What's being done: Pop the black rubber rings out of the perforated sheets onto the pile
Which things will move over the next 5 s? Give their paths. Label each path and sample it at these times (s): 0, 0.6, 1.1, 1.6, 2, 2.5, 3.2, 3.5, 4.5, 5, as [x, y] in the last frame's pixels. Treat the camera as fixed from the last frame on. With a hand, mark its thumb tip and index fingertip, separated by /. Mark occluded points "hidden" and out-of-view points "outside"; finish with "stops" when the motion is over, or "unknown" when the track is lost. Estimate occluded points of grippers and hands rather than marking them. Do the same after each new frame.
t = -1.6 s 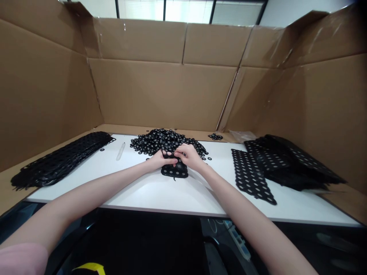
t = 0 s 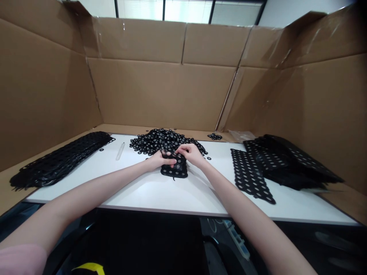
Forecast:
left hand: [177, 162]/[173, 166] [177, 162]/[174, 163] [177, 161]/[175, 160] [176, 159]/[176, 158] [175, 156]/[174, 155] [176, 158]/[171, 159] [177, 159]/[170, 162] [177, 159]/[175, 161] stops
right hand: [178, 150]/[176, 154] [186, 142]/[183, 146] [189, 143]/[187, 144] [184, 144]/[182, 142] [187, 142]/[186, 141] [171, 153]/[172, 150] [176, 150]/[174, 154] [181, 145]/[178, 148] [193, 140]/[191, 143] [189, 141]/[188, 147]

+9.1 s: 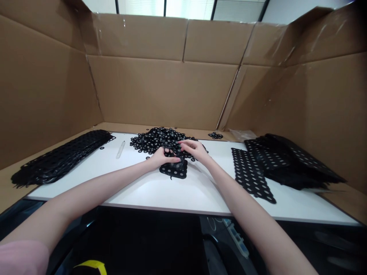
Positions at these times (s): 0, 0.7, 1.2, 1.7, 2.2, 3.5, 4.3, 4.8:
right hand: [182, 145]/[179, 144] [183, 143]/[182, 140] [173, 154]/[174, 151] [173, 150]/[173, 154] [181, 144]/[178, 148] [178, 147]/[177, 145] [187, 143]/[185, 143] [180, 150]/[177, 151]

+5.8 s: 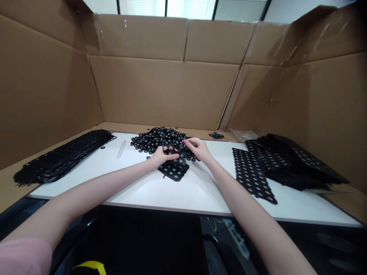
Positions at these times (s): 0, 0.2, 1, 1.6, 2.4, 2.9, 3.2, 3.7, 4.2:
left hand: [179, 156]/[177, 152] [179, 156]/[176, 152] [179, 156]/[174, 156] [180, 158]/[172, 160] [179, 157]/[167, 159] [179, 156]/[175, 159] [178, 157]/[171, 160] [180, 158]/[175, 160] [182, 165]/[178, 161]
right hand: [185, 143]/[182, 144] [180, 149]/[178, 148] [179, 146]/[178, 144] [173, 153]/[173, 151] [178, 149]/[177, 155] [176, 149]/[173, 151] [177, 150]/[173, 151] [175, 149]/[174, 151] [178, 147]/[176, 151]

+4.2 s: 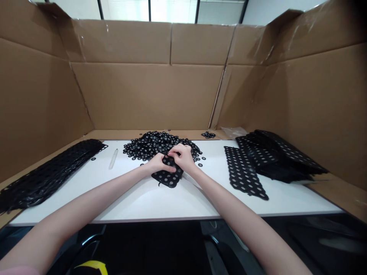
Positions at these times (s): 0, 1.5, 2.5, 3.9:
left hand: [176, 170]/[172, 166] [173, 161]/[175, 159] [173, 163]/[175, 158] [175, 165]/[173, 161]
right hand: [171, 152]/[169, 156] [170, 158]/[168, 154] [171, 155]/[170, 156] [187, 143]/[185, 144]

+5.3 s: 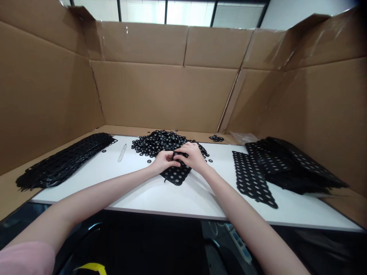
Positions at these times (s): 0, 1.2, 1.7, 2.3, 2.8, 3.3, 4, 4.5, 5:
left hand: [181, 164]/[177, 162] [180, 163]/[179, 160] [180, 163]/[179, 161] [179, 161]/[176, 160] [179, 174]/[180, 167] [177, 153]/[174, 157] [181, 165]/[179, 164] [180, 166]/[176, 164] [181, 163]/[172, 164]
right hand: [174, 156]/[174, 154] [176, 155]/[174, 157] [177, 153]/[174, 156] [185, 144]/[182, 150] [188, 146]/[185, 144] [181, 153]/[179, 147] [175, 159]/[177, 158] [179, 153]/[178, 158] [177, 153]/[178, 160]

